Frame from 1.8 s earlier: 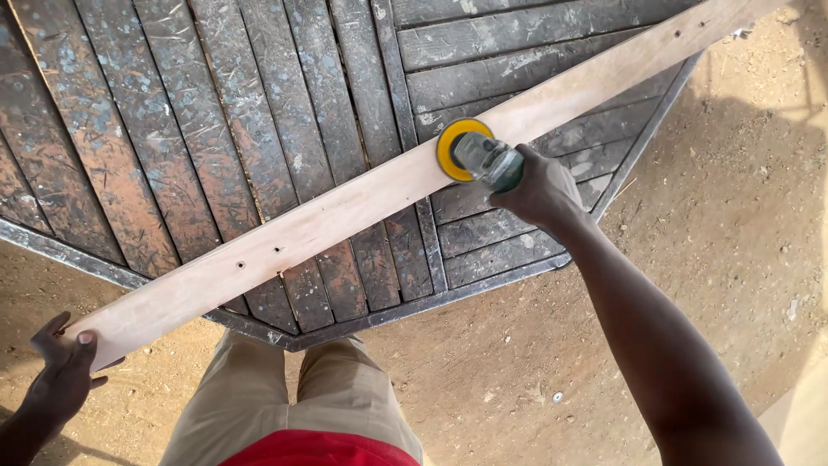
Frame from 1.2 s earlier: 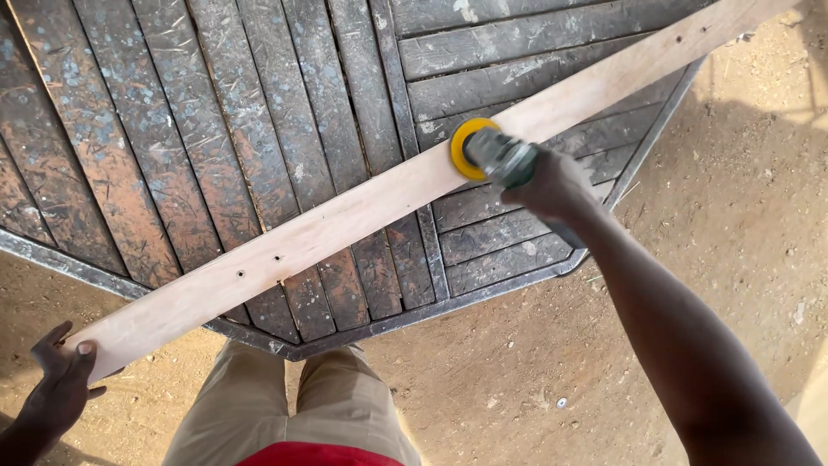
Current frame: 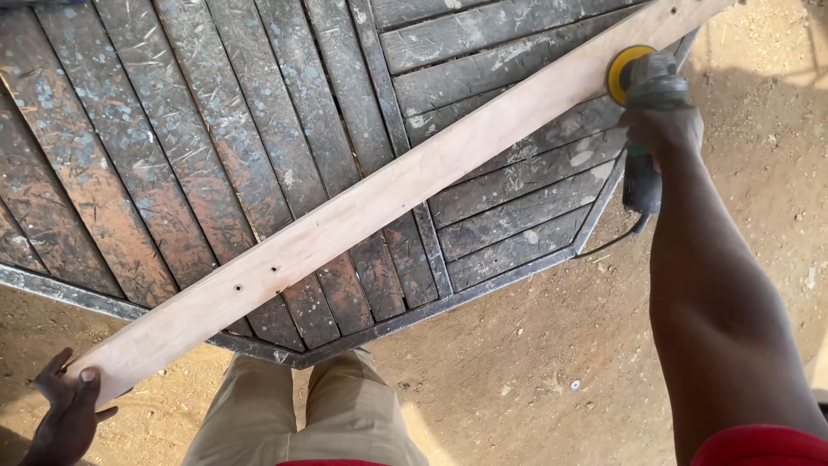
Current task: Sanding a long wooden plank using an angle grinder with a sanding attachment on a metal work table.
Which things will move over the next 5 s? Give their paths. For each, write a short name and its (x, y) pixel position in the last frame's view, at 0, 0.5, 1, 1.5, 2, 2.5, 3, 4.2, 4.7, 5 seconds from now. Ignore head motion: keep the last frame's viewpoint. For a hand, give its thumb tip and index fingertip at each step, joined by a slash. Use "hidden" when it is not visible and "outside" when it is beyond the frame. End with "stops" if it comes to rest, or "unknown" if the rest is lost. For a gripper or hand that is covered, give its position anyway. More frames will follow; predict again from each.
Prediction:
long pale wooden plank: (437, 163) (437, 165) (443, 157) (446, 159) (450, 157) (459, 153) (440, 165) (423, 181) (397, 201) (391, 202)
green angle grinder with yellow sanding disc: (653, 110) (640, 128) (380, 282) (514, 163) (509, 156) (348, 274) (501, 206) (198, 369) (273, 353) (152, 389)
left hand: (89, 370)/(69, 352) (88, 369)/(70, 356) (84, 371)/(68, 358) (81, 372)/(66, 355) (76, 373)/(63, 356) (78, 368)/(62, 355) (70, 348)/(53, 335) (59, 317)/(77, 327) (13, 318)/(55, 323) outside/(57, 319)
right hand: (602, 143)/(634, 129) (607, 146)/(625, 137) (375, 306)/(386, 251) (487, 188)/(512, 171) (483, 179)/(512, 168) (340, 300)/(356, 267) (473, 227)/(502, 218) (169, 403)/(214, 347) (243, 381)/(282, 341) (124, 429)/(170, 375)

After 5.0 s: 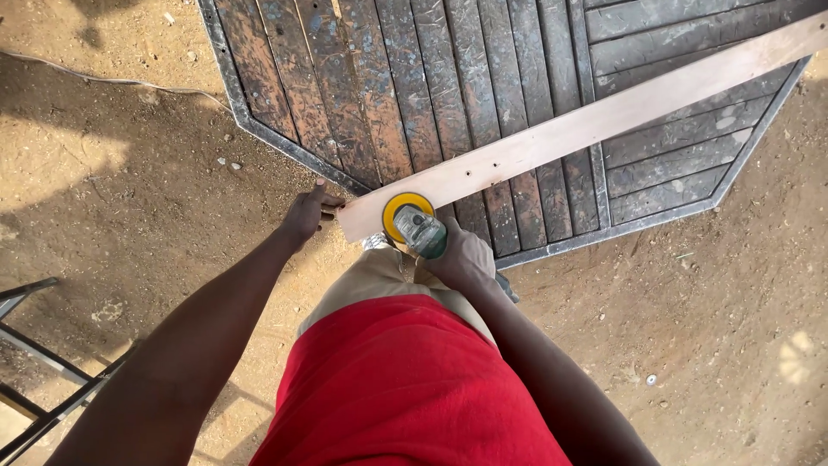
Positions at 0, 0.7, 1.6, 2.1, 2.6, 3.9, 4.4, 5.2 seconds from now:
long pale wooden plank: (634, 107) (615, 111) (617, 98) (607, 103) (599, 108) (611, 128) (608, 131) (633, 104)
green angle grinder with yellow sanding disc: (433, 241) (393, 231) (599, 127) (460, 163) (372, 182) (792, 38) outside (548, 157)
left hand: (322, 180)/(343, 200) (290, 184)/(342, 203) (287, 210)/(331, 210) (287, 229)/(333, 218) (292, 231)/(331, 213) (309, 223)/(319, 224) (311, 224)/(317, 222) (316, 194)/(333, 220)
right hand: (419, 264)/(440, 235) (381, 257)/(400, 224) (571, 147)/(607, 131) (439, 191)/(462, 173) (353, 211)/(383, 172) (767, 64)/(781, 57) outside (544, 177)/(550, 156)

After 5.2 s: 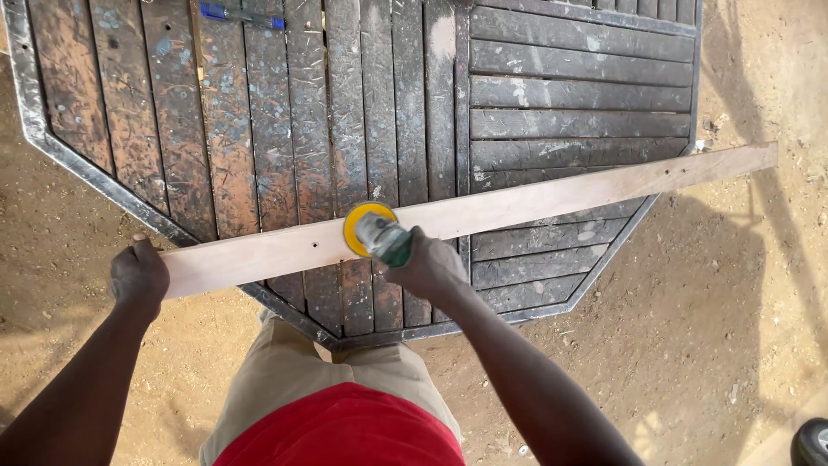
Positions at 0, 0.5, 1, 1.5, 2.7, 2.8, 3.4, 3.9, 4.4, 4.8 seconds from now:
long pale wooden plank: (507, 206) (510, 211) (512, 209) (505, 207) (436, 240) (431, 239) (425, 241) (440, 235) (494, 212) (500, 210)
green angle grinder with yellow sanding disc: (401, 250) (515, 255) (551, 325) (579, 244) (274, 260) (247, 260) (196, 283) (321, 245) (536, 209) (658, 170)
left hand: (136, 234)/(158, 267) (154, 238)/(162, 251) (170, 279)/(183, 312) (140, 298)/(149, 302) (176, 309)/(185, 305) (179, 308)/(185, 304) (176, 314)/(182, 304) (142, 314)/(172, 304) (161, 291)/(162, 305) (155, 294)/(147, 313)
right hand: (390, 271)/(407, 247) (487, 262)/(513, 262) (523, 324)/(541, 327) (548, 252)/(574, 250) (236, 293)/(278, 247) (217, 297)/(258, 254) (181, 321)/(215, 289) (302, 281)/(332, 255) (520, 233)/(533, 224) (635, 186)/(656, 177)

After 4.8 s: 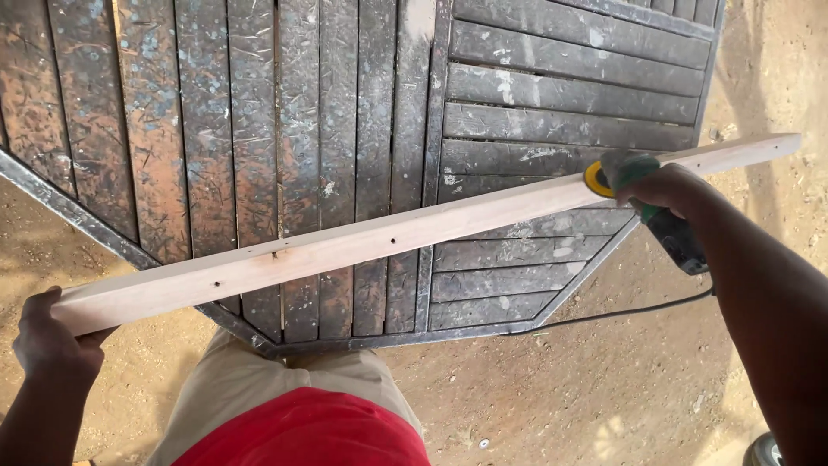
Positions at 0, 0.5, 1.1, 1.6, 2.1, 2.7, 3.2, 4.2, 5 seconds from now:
long pale wooden plank: (472, 215) (478, 212) (477, 214) (477, 238) (480, 244) (483, 251) (478, 259) (469, 272) (412, 293)
green angle grinder with yellow sanding disc: (644, 192) (661, 207) (337, 286) (409, 296) (444, 305) (641, 262) (338, 338) (494, 310) (142, 429)
left hand: (59, 287)/(54, 305) (61, 304)/(67, 290) (58, 339)/(60, 287) (82, 322)/(86, 323) (71, 319)/(96, 314) (70, 320)/(99, 317) (68, 321)/(93, 316) (76, 321)/(93, 312) outside
right hand: (617, 207)/(642, 199) (632, 217)/(665, 220) (325, 307)/(353, 278) (396, 322)/(421, 291) (432, 329)/(451, 295) (612, 265)/(644, 267) (327, 362)/(353, 328) (467, 316)/(498, 303) (121, 460)/(161, 410)

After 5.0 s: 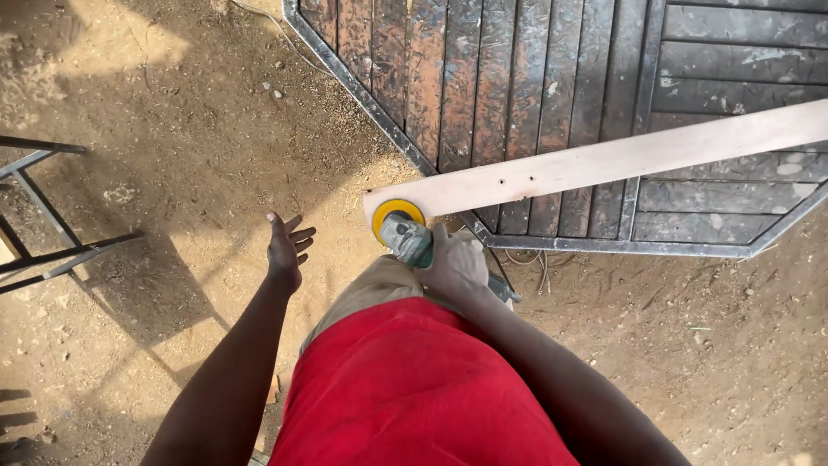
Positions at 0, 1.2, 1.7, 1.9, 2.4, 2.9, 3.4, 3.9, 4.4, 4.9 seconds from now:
long pale wooden plank: (675, 148) (675, 148) (675, 148) (675, 148) (675, 148) (678, 144) (695, 136) (687, 131) (690, 96) (716, 81)
green angle grinder with yellow sanding disc: (424, 254) (506, 232) (398, 205) (429, 198) (419, 217) (581, 273) (594, 293) (597, 270) (613, 249) (661, 232)
left hand: (266, 213)/(299, 217) (304, 201)/(333, 205) (304, 199)/(334, 205) (282, 215)/(311, 217) (300, 209)/(327, 213) (377, 234)/(365, 176) (390, 230)/(374, 184) (386, 206)/(387, 212) (361, 168)/(376, 199) (345, 182)/(360, 194)
right hand: (412, 273)/(435, 243) (481, 250)/(512, 224) (388, 229)/(410, 196) (411, 224)/(440, 193) (409, 241)/(430, 210) (549, 284)/(583, 272) (559, 295)/(596, 291) (560, 272)/(599, 266) (580, 258)/(619, 252) (625, 243)/(662, 238)

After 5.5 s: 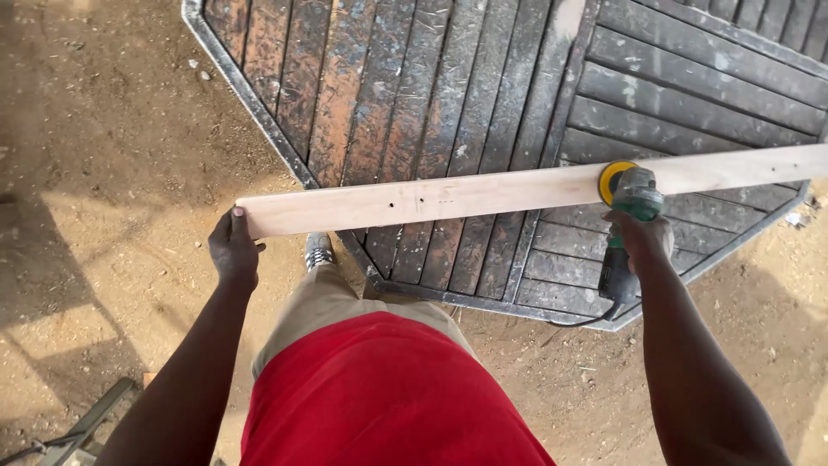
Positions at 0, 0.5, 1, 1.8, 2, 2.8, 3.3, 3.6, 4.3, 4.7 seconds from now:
long pale wooden plank: (585, 184) (531, 196) (503, 206) (574, 194) (577, 193) (591, 192) (595, 186) (606, 184) (621, 179) (631, 181)
green angle grinder with yellow sanding disc: (634, 217) (409, 220) (288, 233) (503, 252) (402, 253) (401, 240) (568, 224) (477, 225) (642, 226) (604, 211)
left hand: (234, 208)/(239, 207) (193, 209)/(245, 206) (160, 208)/(236, 205) (247, 190)/(259, 209) (249, 191)/(256, 209) (251, 183)/(255, 207) (250, 183)/(254, 204) (248, 182)/(253, 202) (243, 182)/(248, 196) (241, 179)/(239, 193)
right hand: (606, 215)/(626, 222) (382, 243)/(419, 217) (265, 257)/(302, 222) (474, 259)/(506, 254) (380, 270)/(413, 247) (387, 257)/(412, 233) (540, 219)/(565, 229) (455, 243)/(485, 228) (616, 228)/(639, 232) (580, 220)/(606, 213)

